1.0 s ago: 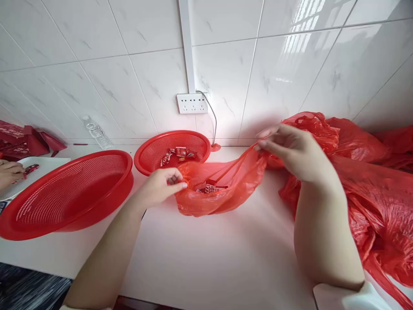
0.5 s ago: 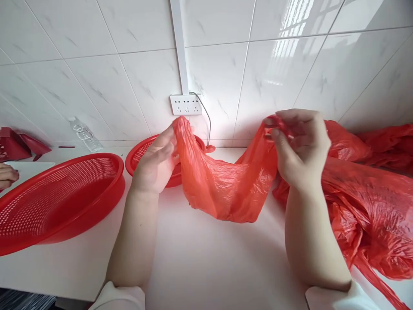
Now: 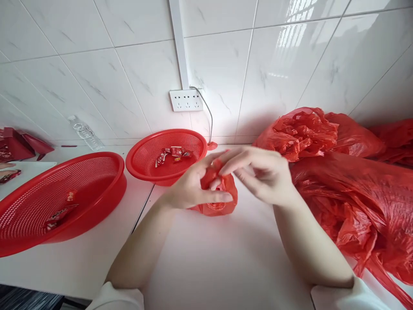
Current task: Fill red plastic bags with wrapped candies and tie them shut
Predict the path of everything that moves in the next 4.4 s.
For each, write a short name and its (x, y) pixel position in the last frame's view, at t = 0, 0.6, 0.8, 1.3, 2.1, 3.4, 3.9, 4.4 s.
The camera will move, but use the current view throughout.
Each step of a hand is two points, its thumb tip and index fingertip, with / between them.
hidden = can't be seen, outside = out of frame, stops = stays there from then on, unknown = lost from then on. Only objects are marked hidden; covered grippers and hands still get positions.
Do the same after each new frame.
small red plastic bag of candies: (217, 193) (209, 198) (209, 202) (207, 202) (223, 183) hidden hidden hidden
left hand: (232, 194)/(234, 161) (209, 153)/(218, 157) (218, 184)/(218, 180) (207, 166)/(219, 160) (193, 170)/(184, 181) (187, 166)/(183, 171) (258, 225)/(269, 224) (240, 202)/(271, 176)
right hand: (234, 167)/(222, 174) (229, 177)/(225, 183) (224, 196)/(218, 193) (219, 164)/(213, 164) (272, 151)/(265, 155) unknown

